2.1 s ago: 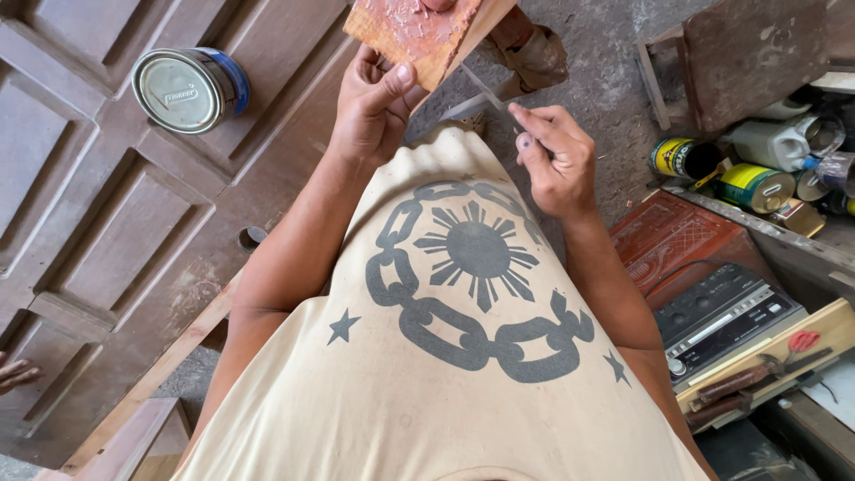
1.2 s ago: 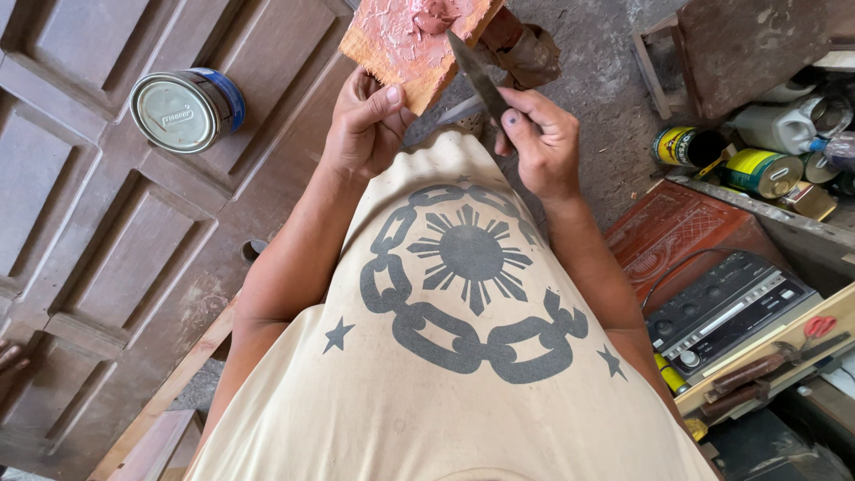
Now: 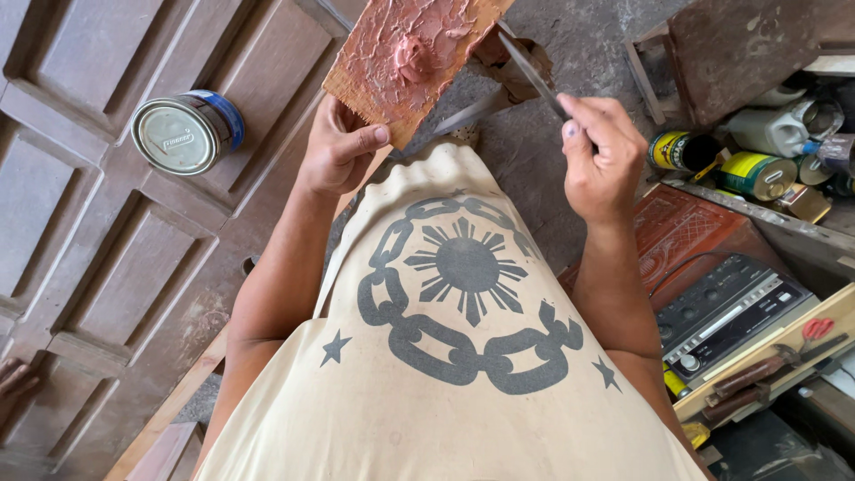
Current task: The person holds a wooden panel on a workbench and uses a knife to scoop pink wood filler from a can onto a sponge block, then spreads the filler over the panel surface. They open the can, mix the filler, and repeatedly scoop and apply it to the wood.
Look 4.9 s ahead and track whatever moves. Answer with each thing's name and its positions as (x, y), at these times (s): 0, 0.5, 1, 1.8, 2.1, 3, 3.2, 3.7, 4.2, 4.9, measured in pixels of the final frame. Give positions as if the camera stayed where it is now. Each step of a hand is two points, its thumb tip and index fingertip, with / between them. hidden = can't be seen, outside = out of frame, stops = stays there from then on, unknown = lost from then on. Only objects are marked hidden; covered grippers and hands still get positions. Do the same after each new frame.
wooden block with pink filler: (412, 51) (417, 52) (417, 47) (422, 55) (412, 55) (411, 67) (410, 67) (403, 57) (366, 40) (377, 51)
knife with dark handle: (544, 88) (515, 109) (499, 124) (483, 129) (470, 137) (483, 95) (482, 104) (469, 105) (481, 118) (498, 102)
left hand: (385, 133)/(376, 65) (388, 134)/(383, 68) (387, 123)/(383, 64) (363, 122)/(392, 75) (361, 127)/(388, 79) (386, 140)/(380, 81) (383, 137)/(378, 84) (378, 119)/(382, 88) (352, 98)/(364, 57) (354, 119)/(363, 68)
right hand: (573, 122)/(564, 97) (541, 128)/(531, 106) (517, 145)/(507, 123) (491, 142)/(487, 118) (491, 148)/(479, 130) (519, 132)/(501, 102) (516, 137)/(492, 109) (486, 150)/(481, 102) (496, 156)/(491, 117) (514, 129)/(508, 99)

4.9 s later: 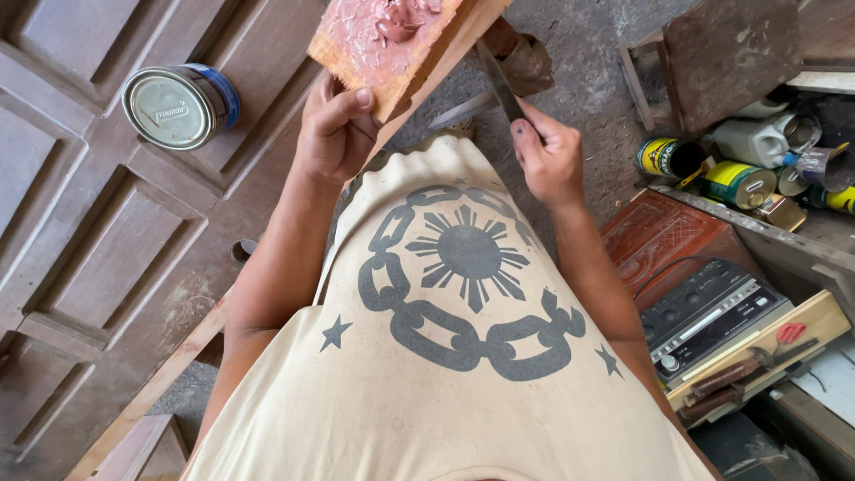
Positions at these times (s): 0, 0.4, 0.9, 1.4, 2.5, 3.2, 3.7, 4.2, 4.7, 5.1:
wooden block with pink filler: (387, 29) (416, 42) (414, 51) (418, 54) (414, 45) (374, 64) (295, 53) (316, 42) stops
knife with dark handle: (504, 91) (517, 60) (508, 83) (512, 71) (472, 133) (461, 109) (489, 75) (472, 56) (429, 84) (315, 67)
left hand: (361, 98)/(370, 48) (374, 108)/(396, 65) (371, 114)/(394, 77) (375, 122)/(398, 83) (386, 115)/(388, 67) (362, 125)/(357, 91) (294, 104)/(286, 75) (307, 97)/(301, 61) (253, 121)/(268, 101) (309, 135)/(363, 85)
right hand: (519, 119)/(514, 89) (523, 101)/(533, 56) (514, 130)/(522, 83) (523, 103)/(516, 72) (507, 151)/(497, 123) (489, 135)/(477, 108) (522, 95)/(510, 76) (507, 79)/(495, 58) (449, 106)/(443, 80) (331, 115)/(326, 98)

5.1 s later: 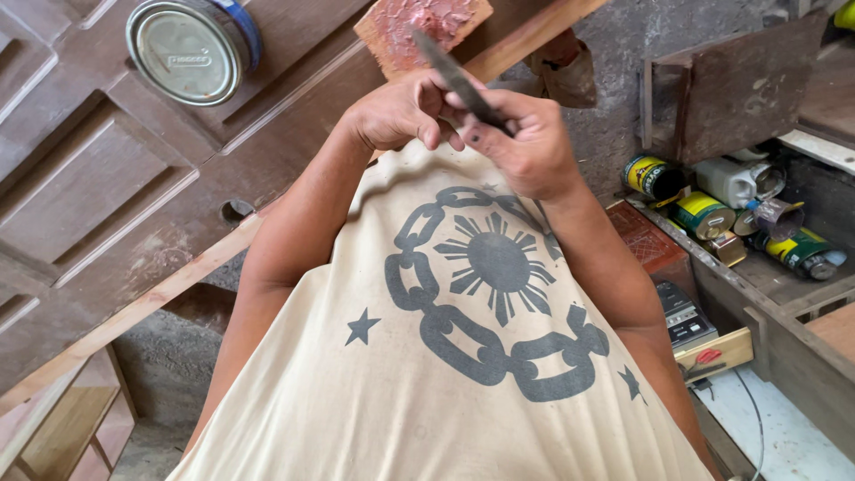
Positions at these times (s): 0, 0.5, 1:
knife with dark handle: (461, 84) (522, 70) (614, 81)
left hand: (435, 148)/(483, 100) (496, 167)/(519, 113) (352, 40)/(352, 37)
right hand: (464, 135)/(461, 116) (507, 118)/(501, 126) (600, 105)/(601, 117)

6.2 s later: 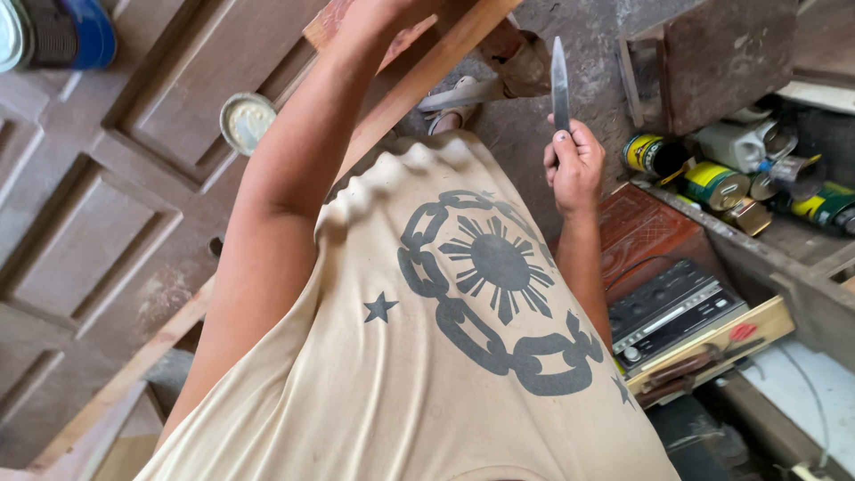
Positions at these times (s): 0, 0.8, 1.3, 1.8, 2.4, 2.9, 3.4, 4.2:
knife with dark handle: (561, 100) hidden hidden outside hidden hidden (510, 8) outside
small metal can of filler: hidden hidden outside outside (517, 9) (523, 3) outside outside
right hand: (559, 133)/(550, 121) (524, 37)/(520, 39) (538, 38)/(531, 35) (554, 20)/(546, 20) (535, 42)/(539, 32) (531, 35)/(538, 16) (514, 31)/(522, 14) (531, 21)/outside

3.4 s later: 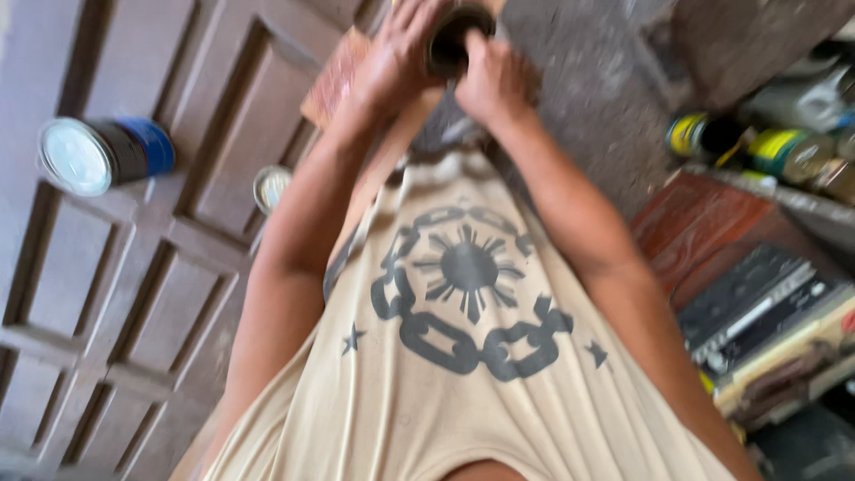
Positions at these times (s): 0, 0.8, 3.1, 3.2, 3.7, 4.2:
knife with dark handle: (458, 49) (471, 32) (353, 54) (332, 70) (299, 109) (326, 87)
small metal can of filler: (458, 40) outside (302, 52) (286, 72) (263, 122) (265, 94)
left hand: (455, 71)/outside (428, 51)/outside (326, 84)/(240, 39) (319, 91)/(226, 53) (293, 128)/(212, 111) (298, 108)/(239, 97)
right hand: (468, 67)/(471, 52) (476, 56)/(492, 31) (374, 70)/(369, 79) (359, 83)/(359, 94) (325, 124)/(317, 124) (343, 109)/(333, 96)

